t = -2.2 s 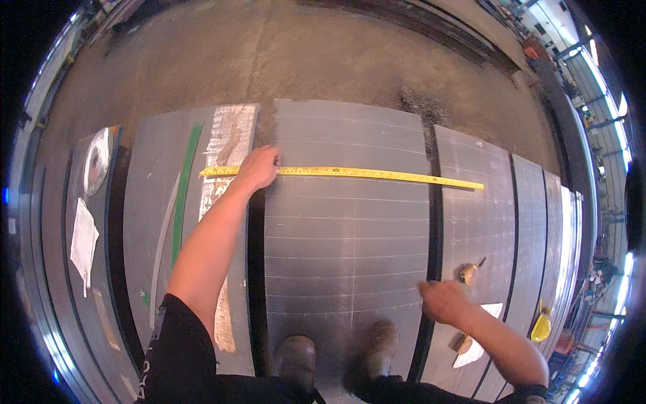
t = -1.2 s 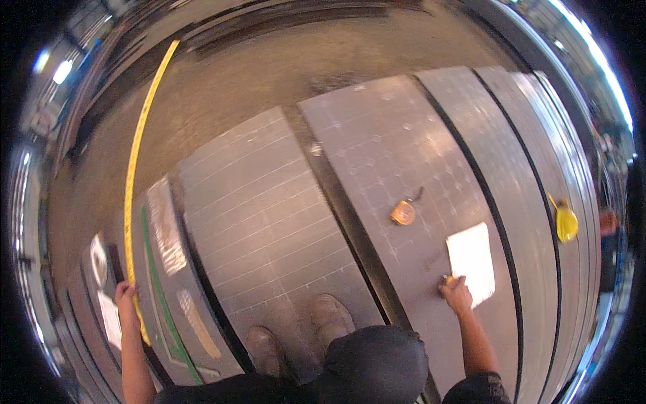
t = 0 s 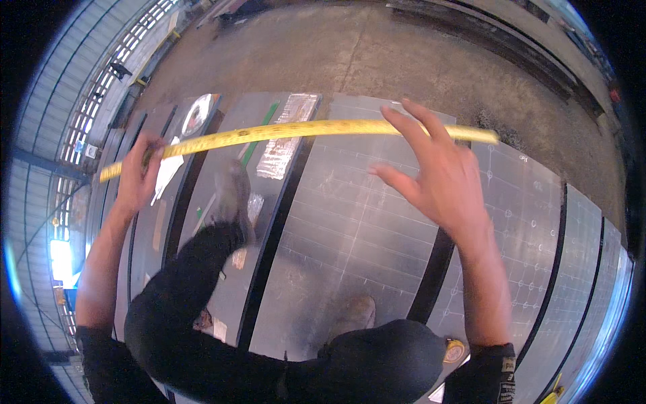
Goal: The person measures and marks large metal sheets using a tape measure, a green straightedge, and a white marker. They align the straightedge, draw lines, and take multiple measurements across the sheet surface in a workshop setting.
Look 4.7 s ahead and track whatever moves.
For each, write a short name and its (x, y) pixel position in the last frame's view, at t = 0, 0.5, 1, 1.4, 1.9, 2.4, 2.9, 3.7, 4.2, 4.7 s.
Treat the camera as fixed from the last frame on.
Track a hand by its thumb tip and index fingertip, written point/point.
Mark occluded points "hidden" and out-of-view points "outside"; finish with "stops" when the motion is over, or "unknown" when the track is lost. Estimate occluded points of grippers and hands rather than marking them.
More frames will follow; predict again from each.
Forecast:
yellow measuring tape strip: (298, 129) (363, 156) (462, 172) (459, 115) (411, 18) outside (229, 39) (224, 76) (225, 129) (231, 132)
green straightedge strip: (248, 154) (248, 154) (248, 154) (221, 152) (224, 137) (227, 158) (210, 155) (202, 30) (338, 18) (436, 42)
left hand: (156, 150)/(156, 145) (246, 96)/(246, 85) (269, 140)/(262, 129) (236, 134)/(231, 131) (239, 131)/(230, 129) (248, 145)/(239, 147) (247, 129)/(241, 132) outside unknown
right hand: (385, 159)/(394, 129) (430, 203)/(441, 200) (475, 201)/(489, 204) (449, 97)/(468, 93) outside outside (257, 5)/(258, 6) (253, 49)/(254, 51) (226, 119)/(222, 124) (239, 54)/(221, 68)

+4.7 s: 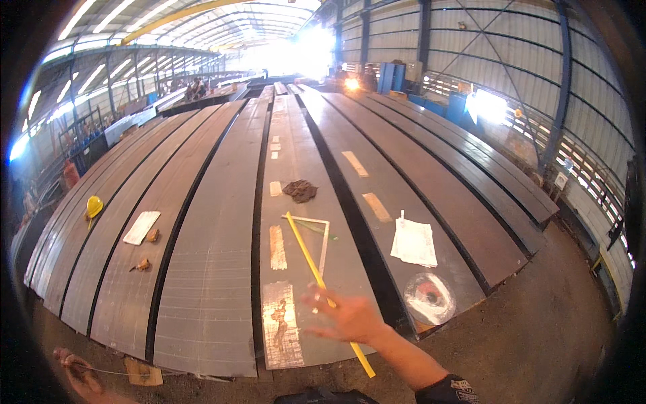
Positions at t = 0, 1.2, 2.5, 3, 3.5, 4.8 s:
yellow measuring tape strip: (325, 291) (325, 291) (274, 320) (187, 313) (136, 386) (114, 213)
green straightedge strip: (136, 375) (347, 287) stops
left hand: (65, 355)/(62, 342) outside (216, 391)/(217, 386) unknown
right hand: (311, 330)/(310, 300) (353, 306)/(360, 304) (339, 390)/(337, 384) (317, 403)/(315, 399) outside/(276, 402) (175, 333)/(179, 331)

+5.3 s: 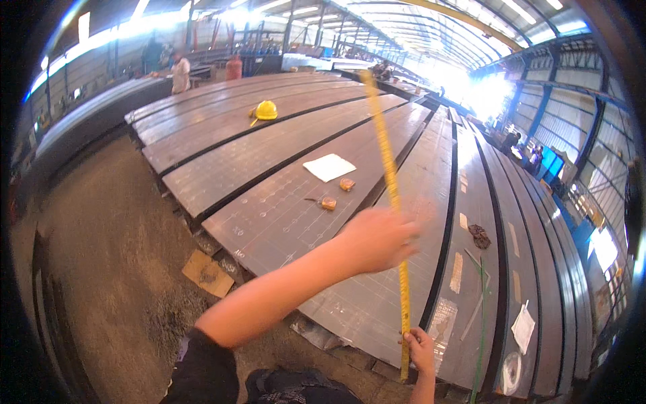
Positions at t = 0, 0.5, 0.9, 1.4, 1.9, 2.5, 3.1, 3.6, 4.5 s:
yellow measuring tape strip: (399, 227) (356, 248) (318, 276) (297, 272) (308, 272) (314, 285) (318, 287) stops
left hand: (416, 250)/(414, 233) (324, 313)/(326, 300) (333, 283)/(341, 271) (304, 274)/(306, 274) (305, 269)/(309, 269) (307, 281)/(310, 278) (315, 289)/(316, 285) stops
right hand: (407, 335)/(404, 335) (419, 340)/(418, 338) (420, 332)/(420, 330) (395, 317)/(398, 313) (398, 323)/(401, 323) (393, 330)/(395, 329) stops

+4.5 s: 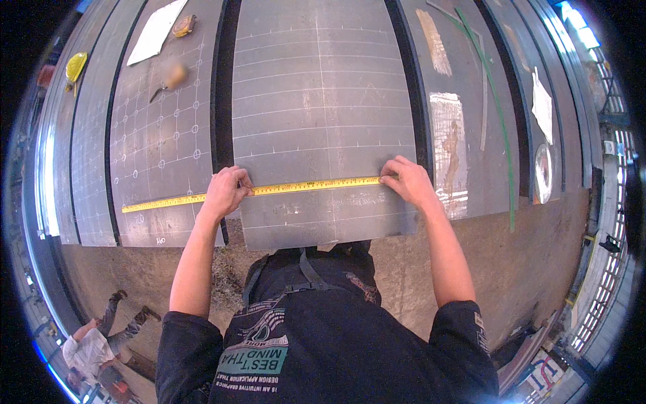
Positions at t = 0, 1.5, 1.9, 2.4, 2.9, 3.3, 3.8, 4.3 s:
yellow measuring tape strip: (253, 192) (255, 191) (255, 190) (263, 191) stops
white chalk marker: hidden hidden hidden (393, 200) (374, 190) (371, 189) (373, 189) (360, 212)
right hand: (385, 180)/(388, 174) (385, 178)/(389, 173) (386, 178)/(389, 171) (396, 206)/(395, 198) (376, 195)/(380, 195) (372, 194)/(378, 194) (372, 193)/(377, 192) (364, 219)/(370, 213)

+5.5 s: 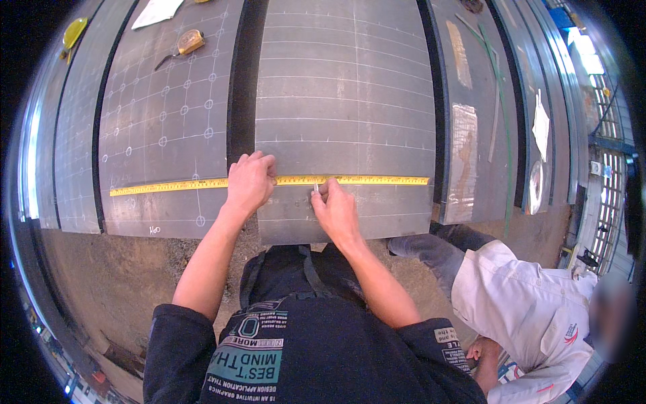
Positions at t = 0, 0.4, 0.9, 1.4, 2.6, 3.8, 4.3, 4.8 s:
yellow measuring tape strip: (278, 181) (276, 181) (275, 181) (277, 213) (275, 213) (286, 214) stops
white chalk marker: (316, 188) (324, 211) (412, 165) (405, 192) (403, 193) (390, 218) (388, 217) (397, 232)
left hand: (272, 180)/(268, 174) (271, 180)/(267, 174) (270, 179)/(268, 174) (273, 211)/(269, 207) (267, 213)/(262, 208) (261, 214)/(260, 208) stops
right hand: (316, 193)/(325, 193) (325, 216)/(335, 210) (408, 182)/(409, 175) (400, 211)/(404, 207) (398, 211)/(402, 206) (392, 222)/(395, 224) (389, 221)/(392, 224) (400, 238)/(406, 236)

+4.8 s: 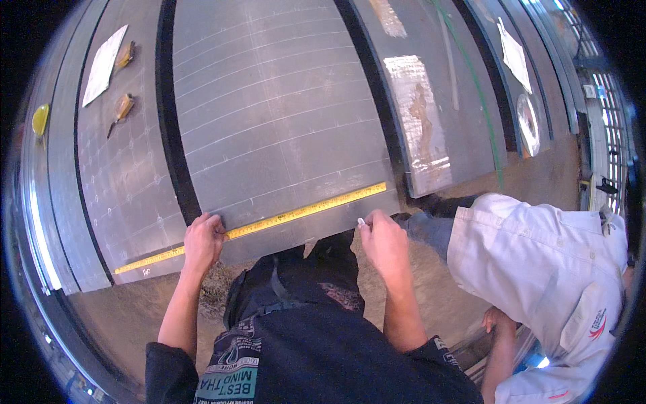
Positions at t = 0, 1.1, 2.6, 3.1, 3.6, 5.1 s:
yellow measuring tape strip: (246, 229) (237, 232) (226, 226) (242, 228) (163, 192) (143, 173)
white chalk marker: (360, 221) (273, 230) hidden hidden hidden hidden
left hand: (222, 232)/(218, 230) (231, 231)/(228, 229) (207, 240)/(203, 239) (193, 260)/(189, 261) (136, 239)/(130, 240) (200, 221)/(207, 219)
right hand: (364, 226)/(372, 222) (273, 234)/(283, 233) unknown

